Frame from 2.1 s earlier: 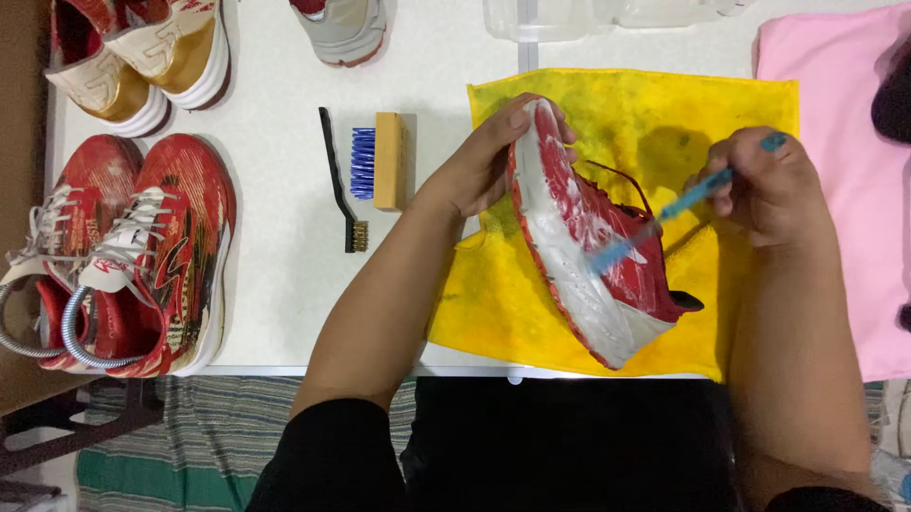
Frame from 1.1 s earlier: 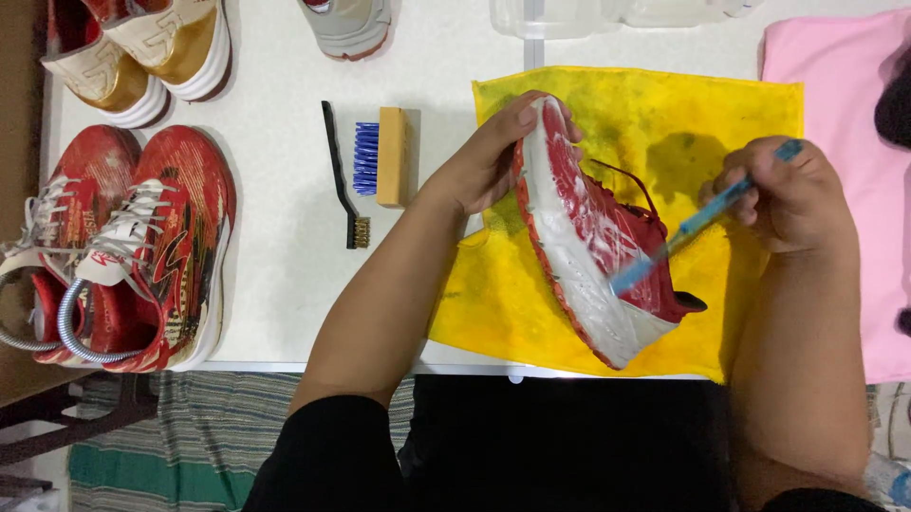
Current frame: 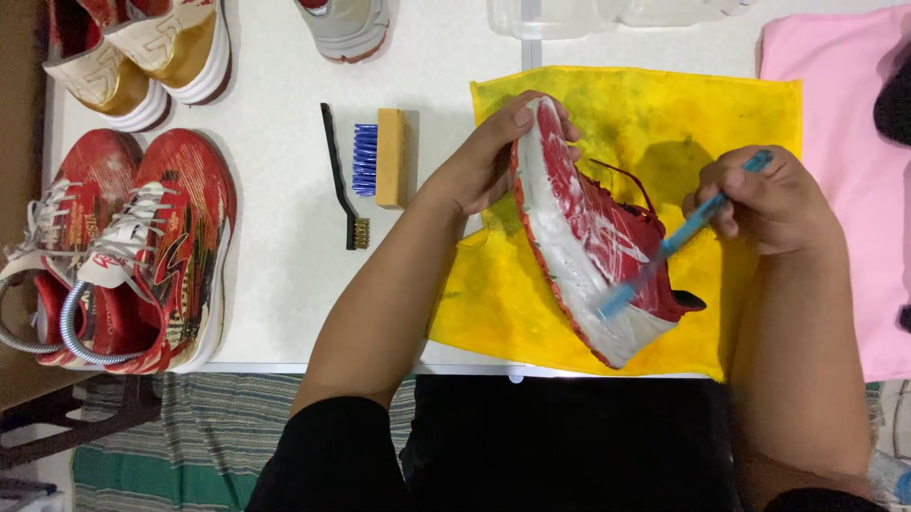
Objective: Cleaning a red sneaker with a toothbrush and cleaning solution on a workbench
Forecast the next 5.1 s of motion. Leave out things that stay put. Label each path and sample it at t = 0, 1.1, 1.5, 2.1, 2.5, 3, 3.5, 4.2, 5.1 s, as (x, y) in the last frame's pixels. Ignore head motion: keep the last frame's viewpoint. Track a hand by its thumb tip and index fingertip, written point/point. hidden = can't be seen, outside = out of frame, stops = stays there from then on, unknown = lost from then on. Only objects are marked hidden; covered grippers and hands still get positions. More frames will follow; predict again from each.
blue toothbrush: (683, 233) (708, 232) (698, 198) (734, 64) outside outside (768, 21) (699, 236) (707, 205)
right hand: (727, 179)/(709, 197) (749, 167)/(743, 194) (752, 139)/(732, 162) (799, 87)/(788, 77) outside (654, 26)/outside (798, 49)/(794, 18) (754, 166)/(727, 201) (766, 137)/(742, 179)

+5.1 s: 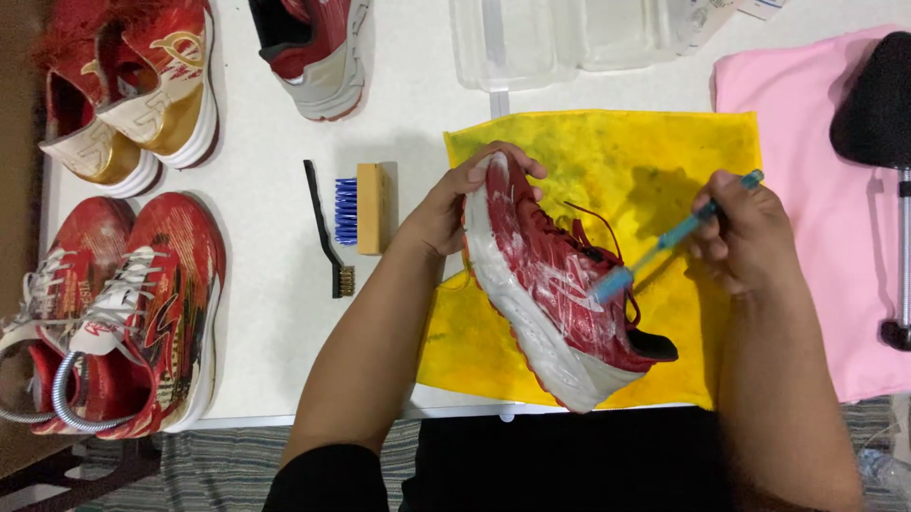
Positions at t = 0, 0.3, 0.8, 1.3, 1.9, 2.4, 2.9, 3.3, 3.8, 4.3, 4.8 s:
blue toothbrush: (675, 235) (677, 259) (640, 225) (636, 211) (628, 229) (632, 227) (628, 240) (628, 201) (630, 200) (634, 214) (642, 259)
left hand: (487, 173)/(525, 166) (486, 173)/(525, 166) (490, 174)/(526, 165) (489, 170)/(526, 167) (488, 174)/(526, 166) (490, 170)/(527, 168) (488, 175)/(526, 168) (493, 173)/(530, 171) (500, 170)/(532, 171) (505, 167)/(534, 173) (486, 180)/(526, 172)
right hand: (720, 169)/(705, 208) (724, 193)/(701, 225) (696, 170)/(674, 198) (683, 170)/(664, 190) (667, 179)/(657, 200) (677, 180)/(657, 200) (666, 193)/(651, 210) (684, 172)/(658, 183) (688, 175)/(664, 183) (688, 177)/(667, 193) (675, 203)/(659, 221)

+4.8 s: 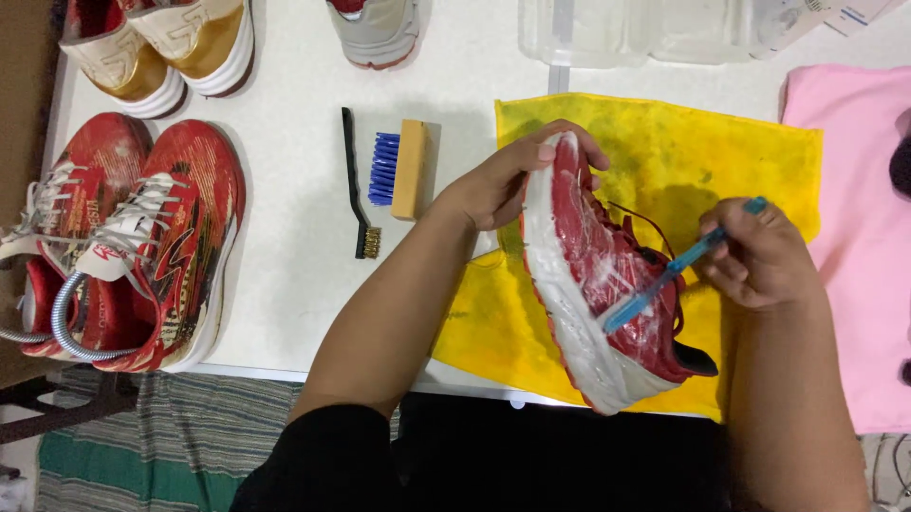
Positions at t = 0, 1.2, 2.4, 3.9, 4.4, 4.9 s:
blue toothbrush: (682, 263) (730, 232) (744, 242) (727, 247) (718, 272) (711, 293)
left hand: (554, 153)/(591, 152) (562, 147)/(599, 156) (560, 150)/(594, 151) (571, 138)/(600, 160) stops
right hand: (730, 210)/(706, 227) (787, 193)/(769, 209) (803, 197)/(779, 216) (794, 205)/(768, 220) (781, 223)/(754, 241) (752, 240)/(722, 257)

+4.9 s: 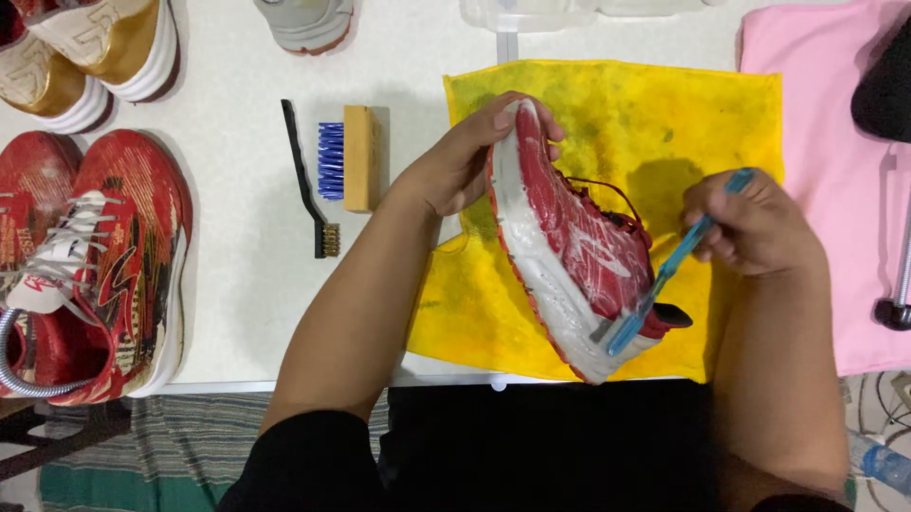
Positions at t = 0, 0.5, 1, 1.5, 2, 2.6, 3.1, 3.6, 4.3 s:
red sneaker with white sole: (575, 247) (558, 256) (525, 251) (522, 253) (512, 269) (521, 270) (521, 276) (522, 275) (522, 284)
blue toothbrush: (679, 256) (718, 82) (640, 1) outside stops
left hand: (514, 113)/(547, 125) (504, 129)/(540, 65) (498, 137)/(530, 96) (504, 132)/(525, 89) (489, 171)/(535, 153) (546, 299)/(538, 261) (548, 284)/(536, 277) stops
right hand: (717, 196)/(690, 217) (781, 140)/(785, 121) (663, 54)/(658, 20) (590, 45)/(579, 11) (610, 226)/(604, 171) (592, 239)/(584, 234) (621, 243)/(623, 238) (601, 255)/(591, 232) unknown

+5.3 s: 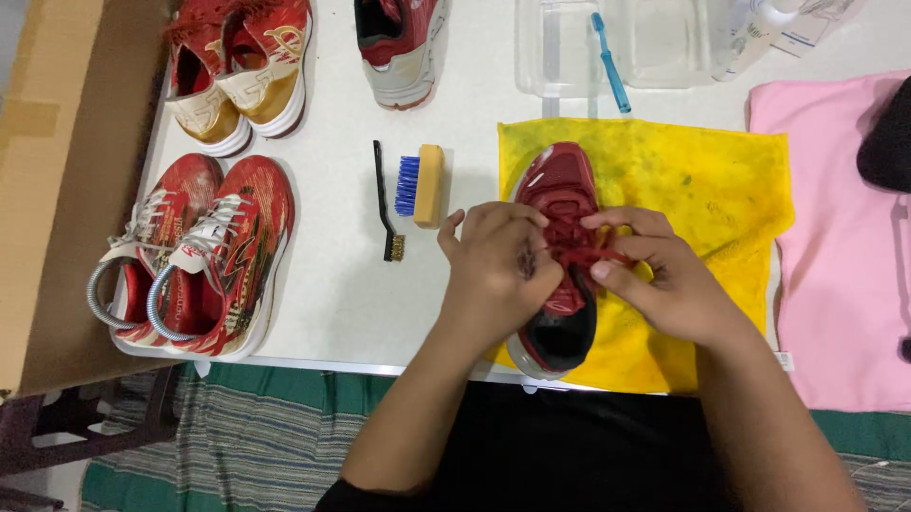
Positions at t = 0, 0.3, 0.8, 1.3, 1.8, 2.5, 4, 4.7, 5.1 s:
red sneaker with white sole: (558, 259) (562, 258) (557, 262) (556, 263) (560, 262) (563, 262) (580, 269) (580, 275) (565, 281)
left hand: (547, 255)/(543, 258) (559, 282)/(577, 255) (563, 259)/(548, 273) (457, 268)/(474, 330) (544, 268)/(552, 251) (572, 259)/(577, 256) (614, 257)/(600, 256) (625, 264)/(609, 264) (618, 301)/(607, 292)
right hand: (593, 265)/(607, 282) (652, 238)/(641, 262) (830, 213)/(785, 239) (887, 222)/(840, 216) (760, 235)/(766, 225) (596, 299)/(605, 265) (665, 260)/(674, 222) (627, 216)/(607, 239) (608, 250)/(599, 220)

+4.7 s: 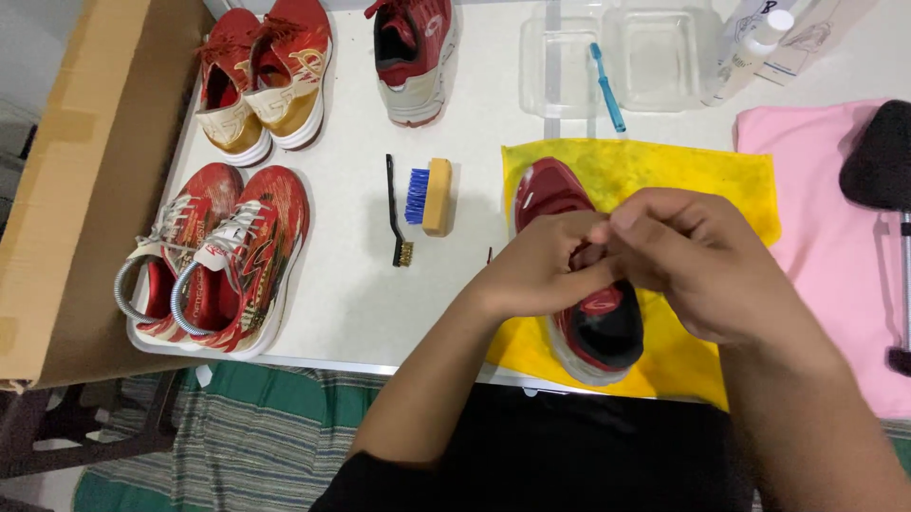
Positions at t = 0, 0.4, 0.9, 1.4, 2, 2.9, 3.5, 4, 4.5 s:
left hand: (619, 262)/(603, 263) (612, 299)/(603, 292) (562, 218)/(559, 226) (590, 295)/(578, 269) (554, 273)/(572, 272) (574, 277)/(530, 246) (592, 284)/(581, 269) (626, 238)/(629, 226) (573, 290)/(583, 270)
right hand: (619, 217)/(602, 239) (603, 250)/(595, 223) (592, 306)/(612, 265) (590, 305)/(619, 276) (595, 299)/(604, 277) (593, 262)/(609, 272) (620, 228)/(605, 252) (583, 285)/(583, 293) (754, 196)/(746, 197)

